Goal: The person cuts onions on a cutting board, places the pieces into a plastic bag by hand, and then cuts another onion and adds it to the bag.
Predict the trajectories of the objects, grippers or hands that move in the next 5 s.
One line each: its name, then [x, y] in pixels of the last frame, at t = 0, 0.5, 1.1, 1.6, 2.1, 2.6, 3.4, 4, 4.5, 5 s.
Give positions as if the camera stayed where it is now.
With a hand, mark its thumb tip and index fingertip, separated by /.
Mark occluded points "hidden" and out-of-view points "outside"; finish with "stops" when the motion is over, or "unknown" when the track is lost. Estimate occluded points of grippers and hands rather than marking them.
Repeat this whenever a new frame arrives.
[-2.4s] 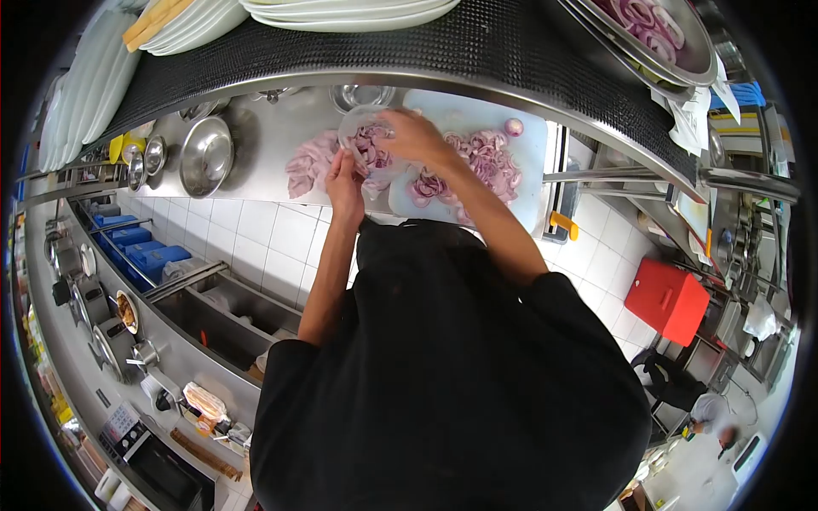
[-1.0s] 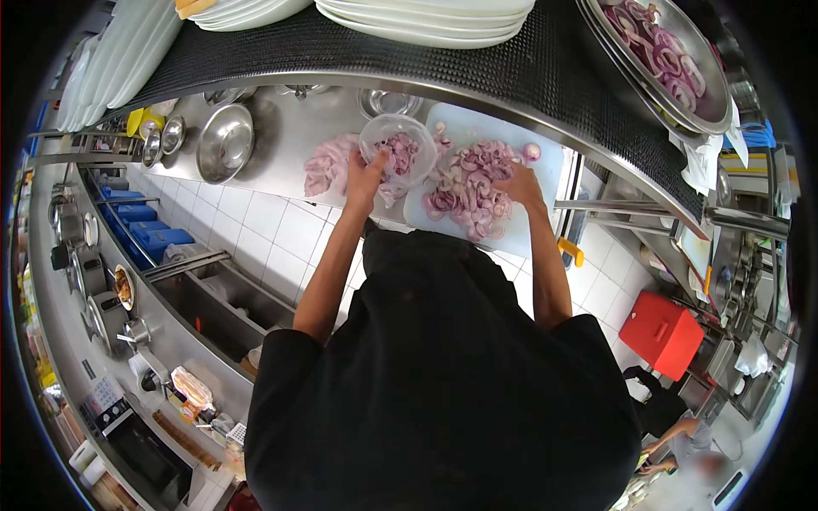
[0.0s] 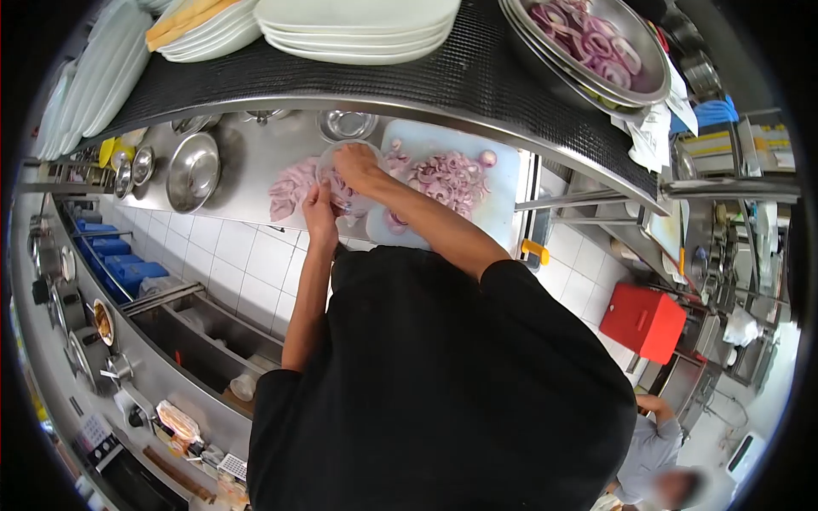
clear plastic bag: [345, 180] [351, 178] [349, 176] [362, 173] [355, 177] [352, 178] [352, 178] [352, 178] [352, 176] [343, 177]
pile of sliced red onion: [447, 183] [430, 202] [422, 203] [425, 193] [425, 193] [425, 193] [432, 187] [425, 187] [427, 188] [447, 184]
left hand: [327, 180]/[335, 183] [322, 183]/[330, 181] [317, 172]/[329, 174] [332, 158]/[346, 175] [332, 169]/[348, 177] [310, 202]/[311, 197] [420, 216]/[417, 202] [400, 225]/[396, 218] [366, 197]/[374, 206] [355, 205]/[368, 208]
right hand: [345, 168]/[345, 161] [425, 169]/[437, 144] [426, 185]/[424, 166] [414, 144]/[415, 141] [349, 165]/[346, 159] [446, 174]/[458, 157] [419, 210]/[443, 175] [419, 205]/[426, 175] [443, 190]/[449, 173] [337, 179]/[343, 159]

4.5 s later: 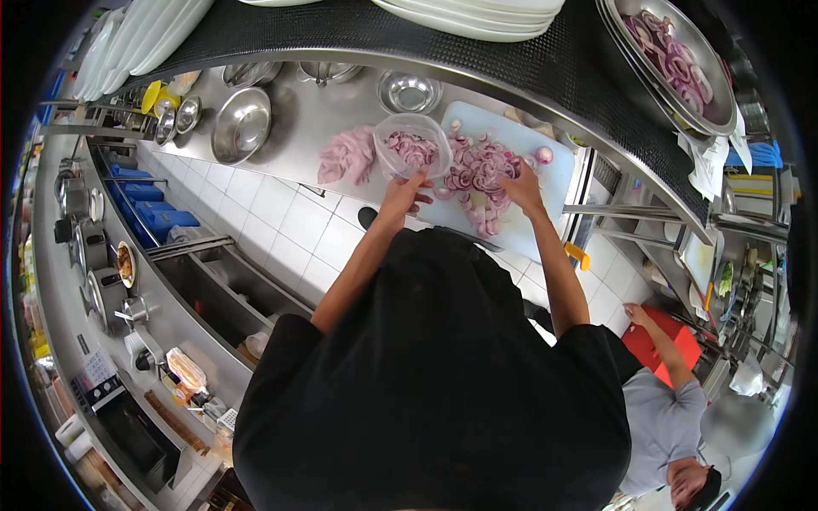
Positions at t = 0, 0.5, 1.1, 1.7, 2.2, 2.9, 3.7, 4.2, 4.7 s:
pile of sliced red onion: [482, 174] [501, 174] [501, 174] [475, 173] [476, 179] [486, 188] [494, 181] stops
left hand: [424, 172]/[429, 183] [412, 178]/[423, 183] [445, 205]/[431, 194] [452, 178]/[451, 167] [456, 176]/[453, 167] [396, 121]/[376, 112] [382, 129]/[385, 125] [365, 132]/[366, 130] [401, 211]/[401, 196]
right hand: [499, 178]/[507, 163] [395, 150]/[402, 131] [455, 149]/[455, 130] [470, 159]/[474, 136] [456, 181]/[455, 157] [494, 150]/[498, 145] [401, 153]/[395, 144] [484, 124]/[487, 118] [447, 157]/[441, 144]

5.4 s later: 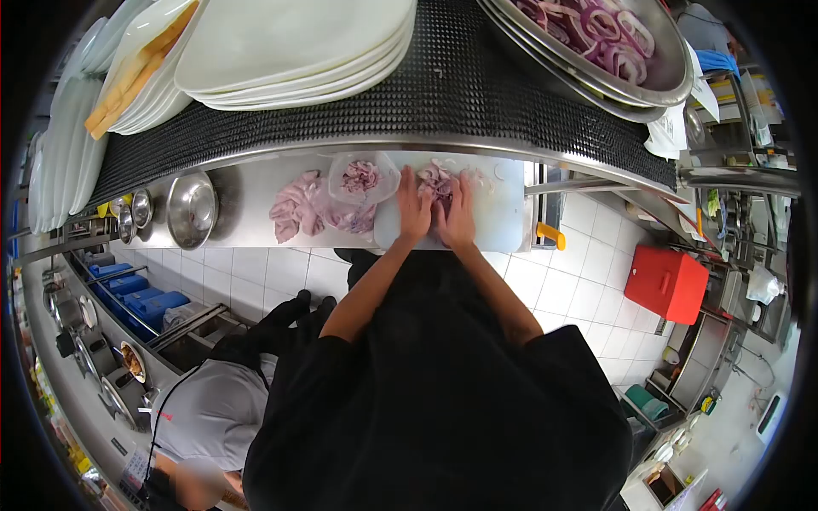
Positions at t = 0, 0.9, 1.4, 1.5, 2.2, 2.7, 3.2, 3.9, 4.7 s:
pile of sliced red onion: [437, 190] [437, 212] [430, 213] [425, 219] [447, 209] [447, 209] [446, 223] [433, 221] [437, 220]
left hand: [430, 191]/[410, 168] [361, 204]/[373, 215] [377, 206]/[384, 215] [373, 206]/[385, 217] [371, 214]/[386, 229] [347, 168]/[329, 172] [338, 136]/[334, 135] [320, 160]/[315, 152] [375, 204]/[370, 177]
right hand: [440, 204]/[457, 178] [420, 204]/[416, 193] [414, 161]/[420, 154] [386, 161]/[389, 159] [342, 173]/[345, 171] [482, 168]/[487, 155] [427, 184]/[415, 170] [427, 201]/[422, 178] [424, 211]/[418, 202]

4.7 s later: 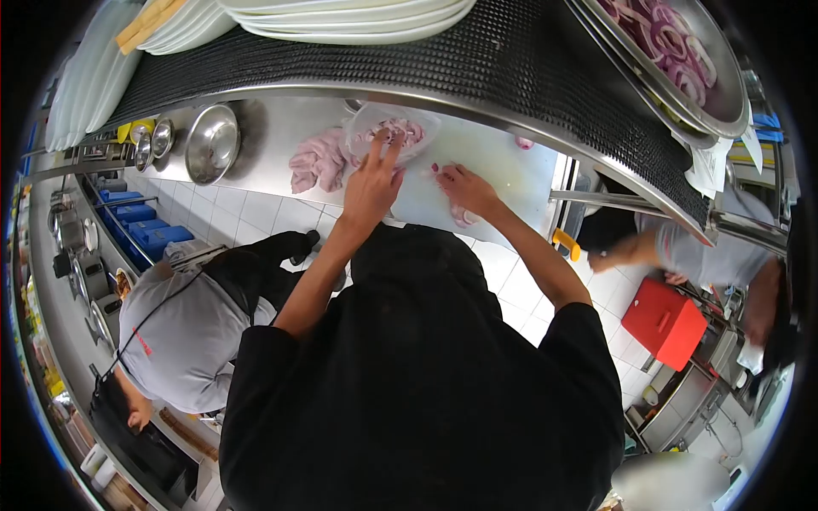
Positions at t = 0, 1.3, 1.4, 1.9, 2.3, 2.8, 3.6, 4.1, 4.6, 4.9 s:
left hand: [399, 171]/[400, 142] [392, 171]/[396, 159] [396, 169]/[398, 154] [422, 185]/[434, 165] [434, 181]/[436, 170] [448, 191]/[451, 181] [437, 184]/[439, 173] [431, 191]/[431, 182] [429, 195]/[423, 192] [418, 156]/[431, 173]
right hand: [446, 190]/[442, 180] [387, 129]/[390, 120] [428, 111]/[433, 100] [465, 184]/[466, 161] [495, 185]/[496, 175] [477, 187]/[480, 182] [601, 221]/[603, 220] [477, 203]/[498, 192] [447, 193]/[446, 177] [451, 190]/[450, 175]

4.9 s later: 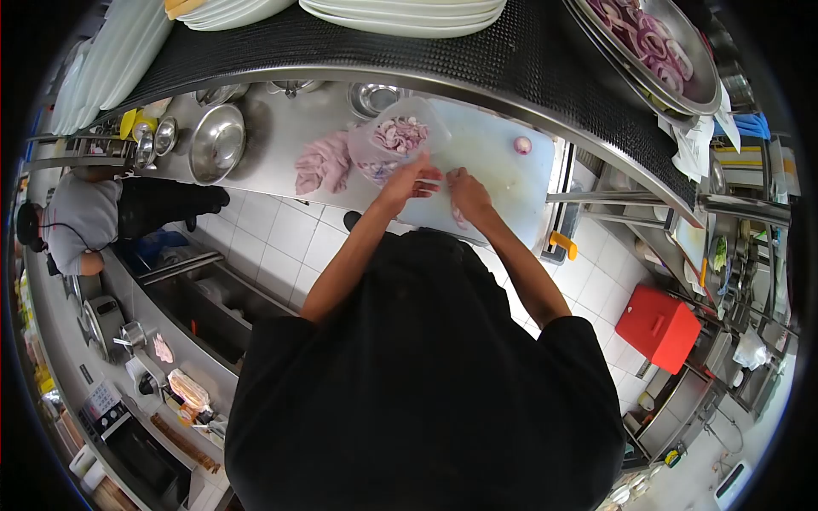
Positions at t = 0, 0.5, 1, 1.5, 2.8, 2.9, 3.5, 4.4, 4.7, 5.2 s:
clear plastic bag: [399, 137] [390, 131] [381, 127] [380, 143] [381, 149] [381, 149] [380, 148] [385, 150] [385, 151] [378, 154]
pile of sliced red onion: [458, 199] [394, 139] [382, 141] [381, 154] stops
left hand: [425, 156]/[436, 174] [417, 164]/[426, 183] [395, 159]/[406, 177] [385, 183]/[395, 204] [391, 191]/[401, 213] [387, 193]/[397, 214] [383, 193]/[393, 212] [391, 194]/[401, 214] [391, 202]/[401, 218] [349, 199]/[361, 211]
right hand: [453, 192]/[452, 179] [409, 141]/[405, 130] [459, 146]/[454, 137] [463, 222]/[450, 209] [395, 132]/[395, 122] [423, 112]/[425, 104] [429, 137]/[433, 132] [469, 210]/[480, 202] [456, 198]/[462, 192] [467, 195]/[472, 192]

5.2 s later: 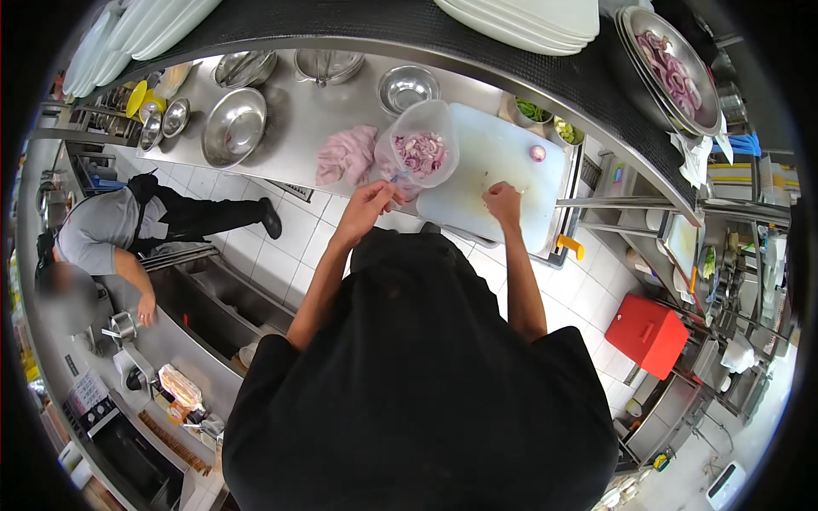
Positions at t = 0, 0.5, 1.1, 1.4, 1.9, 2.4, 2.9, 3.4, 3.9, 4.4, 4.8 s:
clear plastic bag: [418, 147] [409, 152] [399, 136] [399, 136] [421, 146] stops
small peeled red onion: [537, 153] [537, 153] [537, 153] [537, 153] [537, 153] [537, 153] [532, 167] [529, 182] stops
knife with yellow handle: [567, 243] [567, 243] [567, 243] [567, 243] [567, 243] [567, 242] [557, 243] [596, 263] [557, 212] [545, 208] [541, 206]
left hand: [391, 187]/[400, 200] [374, 189]/[380, 193] [435, 165]/[440, 152] [446, 159]/[446, 148] [405, 145]/[412, 133] [522, 194]/[532, 184] [535, 177]/[536, 162] [518, 193]/[522, 177] [525, 187]/[527, 175] stops
right hand: [488, 195]/[491, 193] [425, 138]/[427, 127] [459, 117]/[434, 127] [453, 120]/[436, 124] [437, 144]/[439, 139] [577, 242]/[585, 241] [559, 250]/[560, 250] [606, 291]/[613, 296] [560, 242]/[568, 244] [550, 244]/[559, 245] [551, 244]/[557, 245]

